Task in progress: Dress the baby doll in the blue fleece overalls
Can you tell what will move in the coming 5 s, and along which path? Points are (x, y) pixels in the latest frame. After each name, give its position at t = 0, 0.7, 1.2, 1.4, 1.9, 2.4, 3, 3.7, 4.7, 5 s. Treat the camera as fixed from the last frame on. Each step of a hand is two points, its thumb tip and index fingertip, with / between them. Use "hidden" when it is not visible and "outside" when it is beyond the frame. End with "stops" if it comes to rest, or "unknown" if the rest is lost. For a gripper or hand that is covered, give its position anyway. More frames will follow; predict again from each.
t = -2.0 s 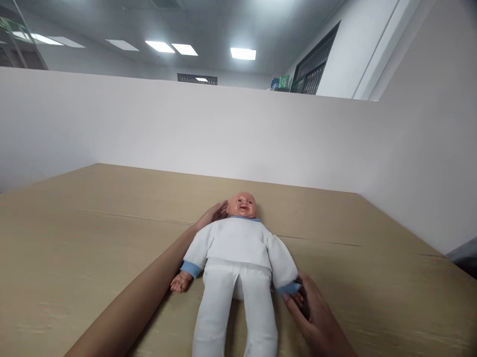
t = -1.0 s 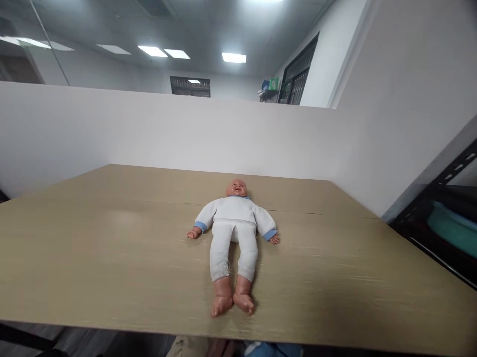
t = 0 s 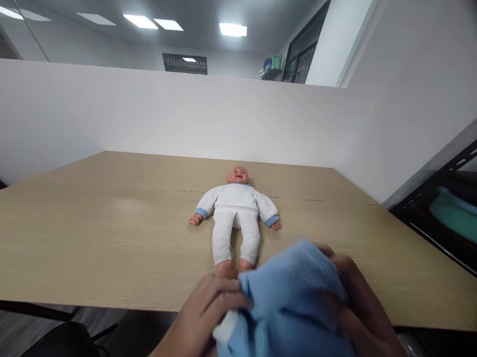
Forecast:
blue fleece overalls: hidden (246, 214) (243, 199) (240, 199) (238, 192) (237, 198) (254, 199) (241, 208) (246, 206) (246, 201)

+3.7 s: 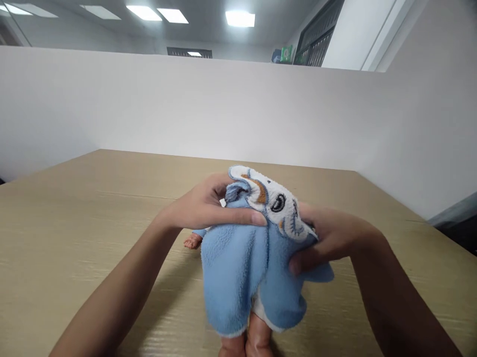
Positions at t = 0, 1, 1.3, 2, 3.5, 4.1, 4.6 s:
blue fleece overalls: (259, 253) (268, 256) (266, 241) (277, 230) (240, 286) (238, 310) (237, 272)
left hand: (261, 228)/(268, 202) (239, 203)/(240, 206) (237, 243)/(256, 218) (247, 258)/(262, 219) (221, 289)/(222, 284) (223, 317)/(226, 306) (213, 273)/(217, 255)
right hand: (295, 272)/(269, 239) (283, 268)/(253, 237) (297, 297)/(266, 260) (311, 247)/(294, 252) (246, 289)/(246, 289) (239, 311)/(233, 278) (246, 280)/(244, 272)

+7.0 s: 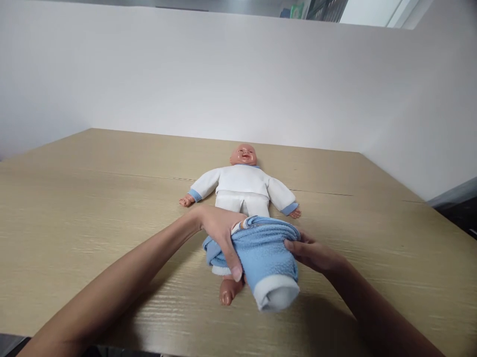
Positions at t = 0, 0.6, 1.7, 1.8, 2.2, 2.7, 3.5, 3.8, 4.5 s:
blue fleece overalls: (259, 253) (260, 241) (265, 280) (265, 280) (264, 279) (262, 250) (249, 250) (247, 235) (240, 246)
left hand: (224, 287)/(255, 272) (254, 278)/(275, 254) (258, 288)/(263, 246) (259, 286)/(262, 245) (261, 285)/(264, 247) (250, 260)/(260, 236) (234, 249)/(233, 235) (227, 221)/(220, 216) (214, 207)/(221, 203)
right hand: (282, 246)/(268, 246) (280, 264)/(266, 238) (276, 288)/(275, 282) (278, 289)/(277, 284) (279, 282)/(272, 267) (278, 258)/(275, 238) (274, 245)/(275, 240) (268, 206)/(268, 211) (268, 207)/(267, 210)

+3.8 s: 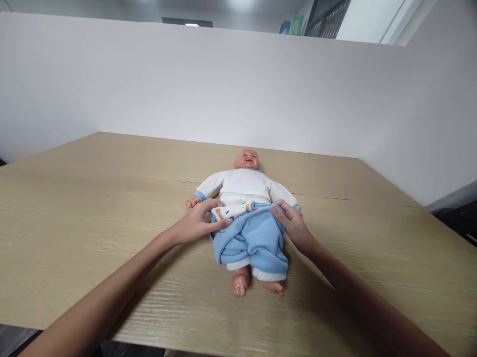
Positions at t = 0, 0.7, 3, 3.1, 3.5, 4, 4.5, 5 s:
baby doll: (246, 199) (246, 199) (241, 215) (240, 216) (239, 211) (240, 213) (242, 215) (244, 210)
blue fleece overalls: (251, 236) (245, 246) (240, 238) (239, 238) (238, 229) (238, 233) (240, 237) (242, 230)
left hand: (232, 222)/(225, 217) (221, 208)/(227, 205) (213, 206)/(211, 207) (212, 203)/(211, 206) (218, 185)/(216, 194) (217, 194)/(222, 193) (217, 202)/(218, 205) (219, 201)/(217, 206)
right hand: (272, 208)/(271, 213) (272, 209)/(271, 212) (275, 212)/(266, 217) (278, 210)/(268, 217) (268, 193)/(266, 201) (271, 203)/(265, 201) (269, 214)/(266, 217) (272, 215)/(274, 219)

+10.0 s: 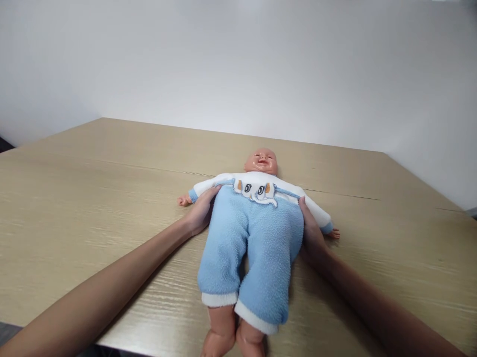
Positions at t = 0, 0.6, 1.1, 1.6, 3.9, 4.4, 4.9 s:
left hand: (223, 186)/(232, 186) (224, 187)/(225, 194) (218, 185)/(221, 188) (214, 186)/(216, 183) unknown
right hand: (300, 196)/(285, 199) (290, 203)/(290, 212) (270, 175)/(275, 179) (211, 181)/(208, 186) (250, 176)/(246, 174) stops

